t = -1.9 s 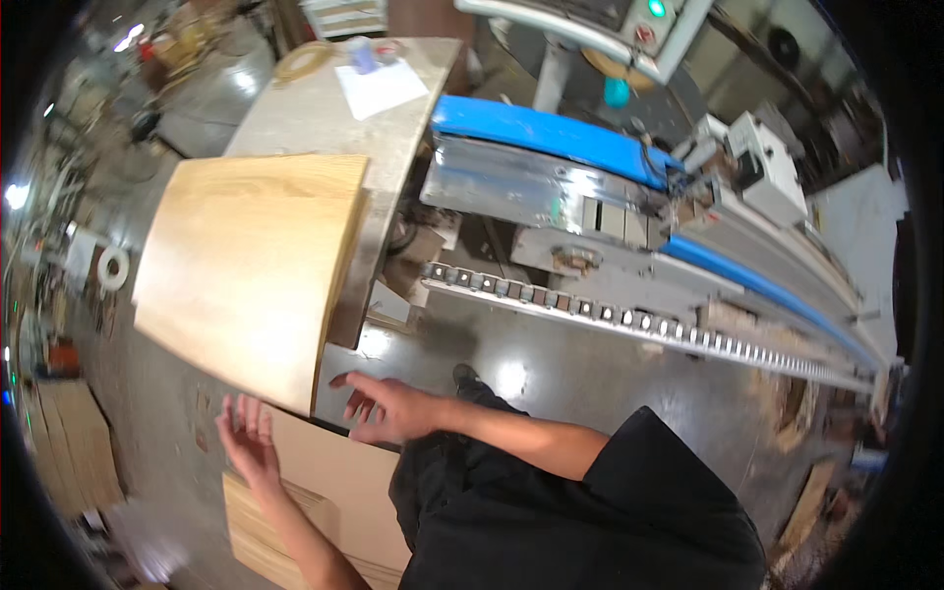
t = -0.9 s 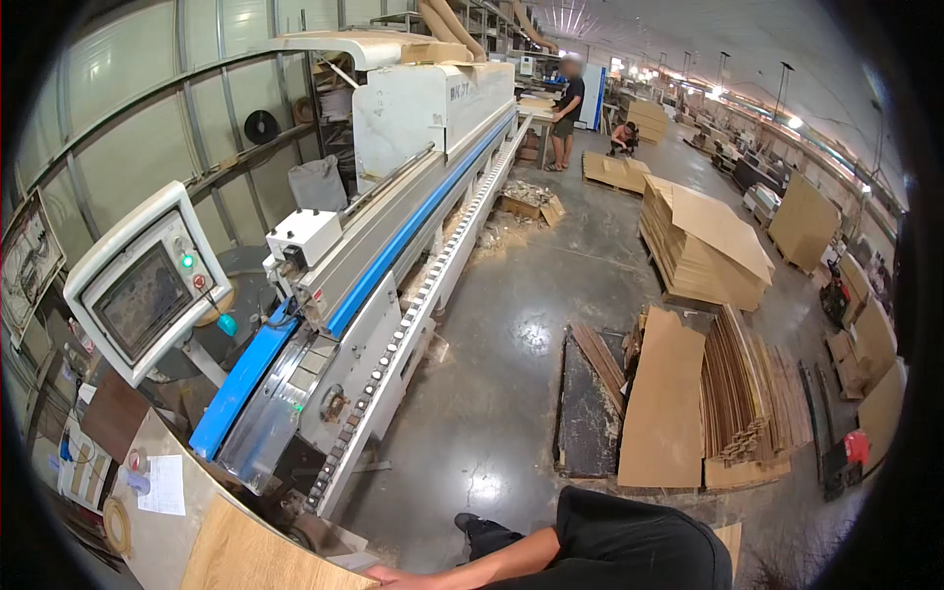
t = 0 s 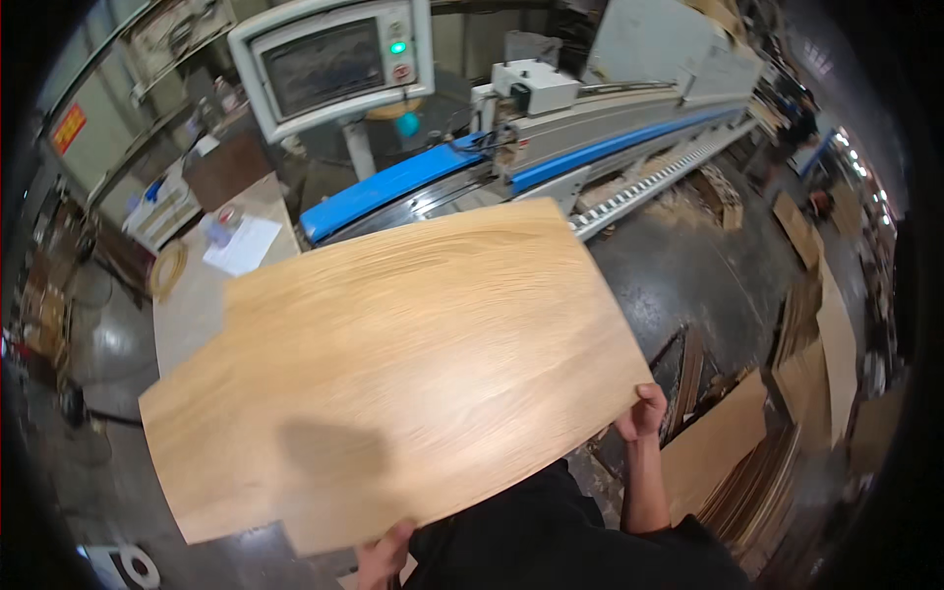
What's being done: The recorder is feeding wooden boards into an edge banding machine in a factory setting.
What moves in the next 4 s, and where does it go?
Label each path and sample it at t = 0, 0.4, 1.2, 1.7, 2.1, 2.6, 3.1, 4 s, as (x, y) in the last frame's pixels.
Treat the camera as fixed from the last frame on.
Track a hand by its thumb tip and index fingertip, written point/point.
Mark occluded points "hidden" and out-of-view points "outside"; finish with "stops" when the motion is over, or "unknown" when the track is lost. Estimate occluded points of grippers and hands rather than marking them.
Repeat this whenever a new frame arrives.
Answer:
light wood-grain board: (435, 369) (500, 308) (441, 253) (436, 258) (441, 259) (446, 250) (443, 250) (481, 219)
left hand: (398, 524)/(385, 494) (471, 421)/(460, 405) (393, 350)/(403, 345) (402, 346)/(419, 347) (402, 353)/(420, 356) (416, 359)/(416, 364) (357, 318)/(315, 298) (416, 279)/(375, 261)
right hand: (642, 389)/(618, 360) (642, 333)/(625, 314) (544, 258)/(528, 256) (533, 263)/(517, 270) (528, 275)/(515, 278) (527, 305)/(517, 312) (483, 316)/(478, 335) (537, 284)/(532, 300)

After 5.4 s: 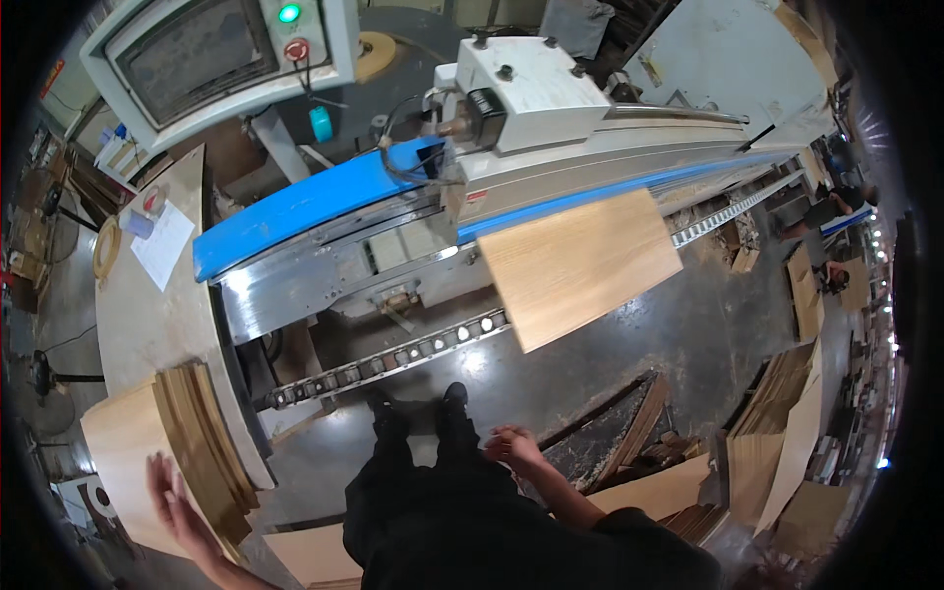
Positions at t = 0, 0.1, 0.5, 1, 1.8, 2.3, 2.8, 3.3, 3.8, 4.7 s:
light wood-grain board: (136, 465) (136, 465) (180, 464) (162, 450) (202, 405) (253, 408) (286, 331) (264, 286) (262, 294) (259, 314)
left hand: (166, 492)/(153, 462) (149, 508)/(133, 489) (122, 485)/(110, 488) (117, 474)/(105, 470) unknown
right hand: (500, 433)/(495, 432) (452, 429)/(449, 429) (323, 478)/(317, 474) (234, 528)/(246, 515) (272, 508)/(277, 489) (345, 486)/(322, 472) (304, 467)/(299, 444) (301, 496)/(288, 480) (306, 481)/(300, 479) (320, 501)/(301, 496)

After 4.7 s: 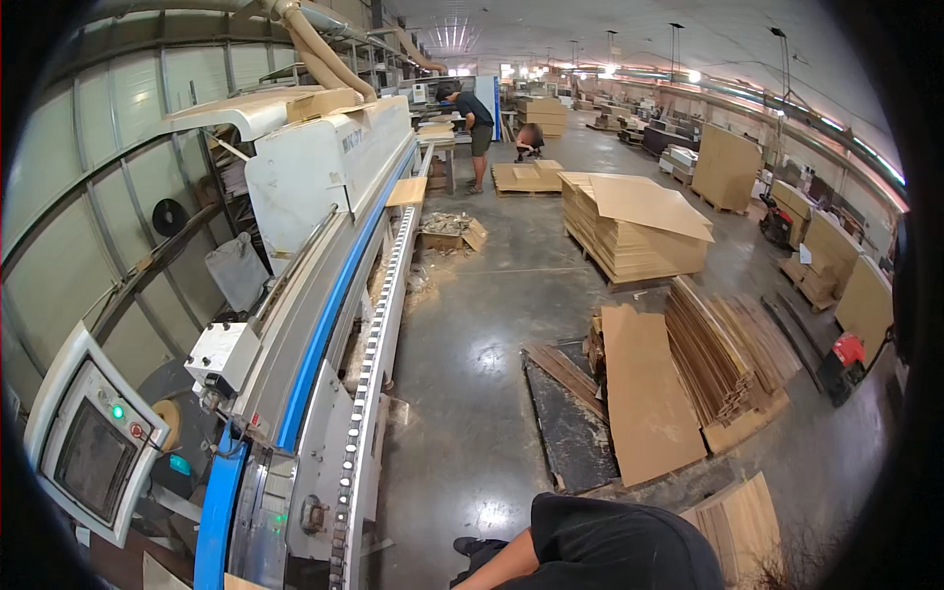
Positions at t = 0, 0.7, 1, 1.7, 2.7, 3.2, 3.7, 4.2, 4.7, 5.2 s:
light wood-grain board: (248, 583) outside outside outside outside outside outside outside outside (306, 580)

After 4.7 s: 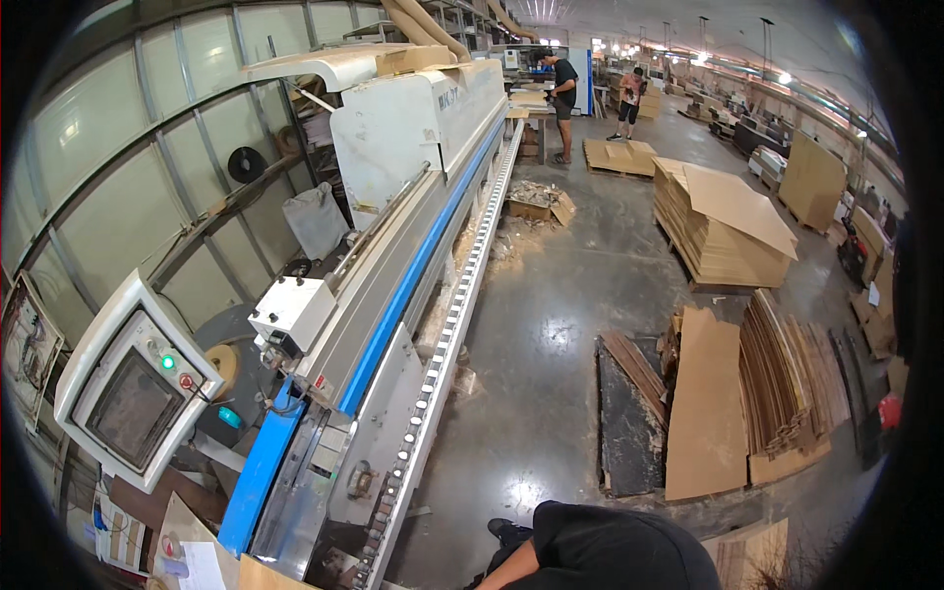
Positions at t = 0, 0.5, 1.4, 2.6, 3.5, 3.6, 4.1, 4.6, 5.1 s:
light wood-grain board: (273, 577) (340, 561) (357, 519) (340, 523) (338, 525) (338, 517) (343, 507) (345, 501) (345, 512)
left hand: outside/(210, 577) outside outside outside (340, 581)/(306, 589) (341, 578)/(308, 586) (325, 573)/(300, 581) (334, 565)/(307, 564) (329, 562)/(307, 574)
right hand: outside (481, 512)/(459, 522) (433, 452)/(411, 453) (410, 491)/(405, 494) (418, 517)/(409, 506) (419, 515)/(410, 503) (411, 522)/(411, 508) (412, 524)/(406, 516) (437, 504)/(424, 501)

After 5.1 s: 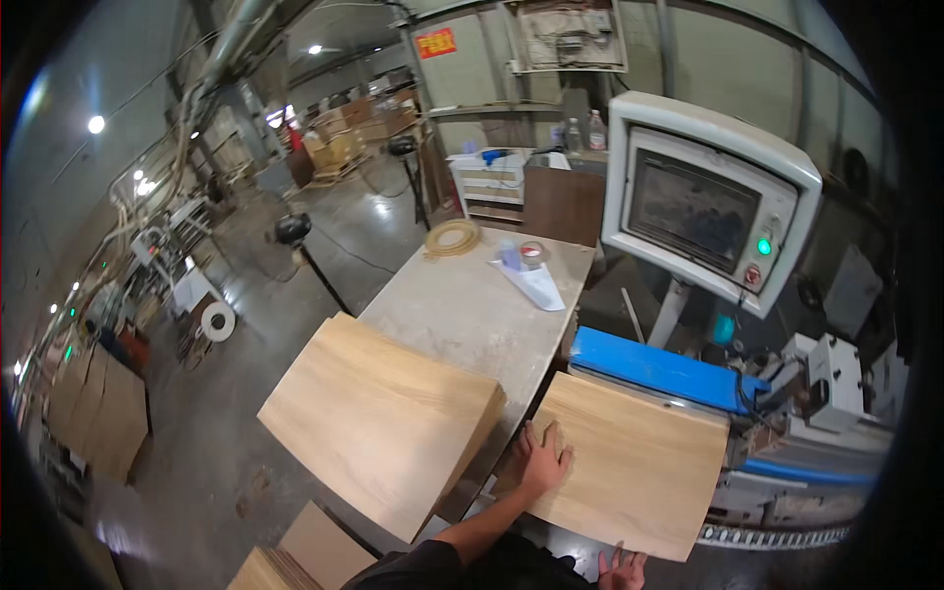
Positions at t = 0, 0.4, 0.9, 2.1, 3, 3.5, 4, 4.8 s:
light wood-grain board: (627, 465) (606, 468) (569, 480) (707, 533) (746, 542) hidden hidden hidden
left hand: (567, 450)/(549, 424) (565, 448)/(547, 422) (563, 450)/(545, 425) (567, 438)/(539, 426) (655, 494)/(652, 460) (635, 456)/(650, 434) (696, 398)/(692, 371) (376, 361)/(345, 343)
right hand: (627, 561)/(631, 546) (635, 565)/(629, 554) (551, 570)/(542, 556) (635, 556)/(644, 547) (736, 562)/(733, 553) (677, 578)/(681, 569) (600, 558)/(595, 544) (524, 555)/(522, 519)

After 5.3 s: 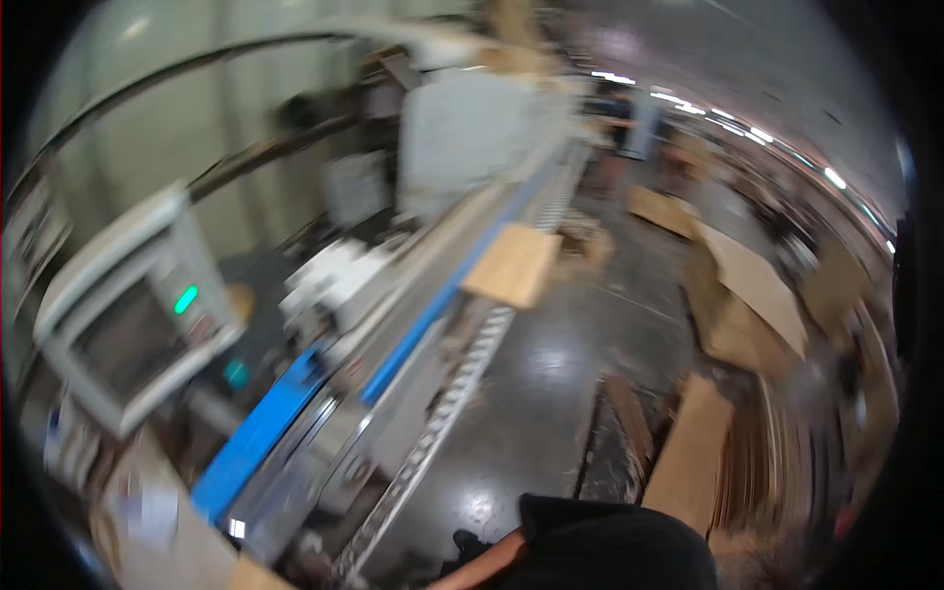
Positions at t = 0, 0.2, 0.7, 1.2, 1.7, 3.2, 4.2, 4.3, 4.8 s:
light wood-grain board: (258, 578) (273, 555) (313, 493) (372, 479) (400, 513) (341, 504) (346, 488) (352, 485) (385, 442)
left hand: (282, 436)/(252, 416) (341, 385)/(317, 362) (327, 412)/(307, 395) (310, 425)/(296, 415) (290, 517)/(282, 513) (285, 575)/(281, 575) (299, 549)/(279, 545) (310, 542)/(289, 537) (366, 481)/(339, 476)
right hand: outside/(342, 587) (363, 579)/(352, 560) (392, 546)/(371, 523) (456, 492)/(432, 474) (526, 480)/(480, 483) (433, 486)/(427, 485) (447, 494)/(440, 496) (459, 478)/(450, 484) (502, 413)/(492, 419)

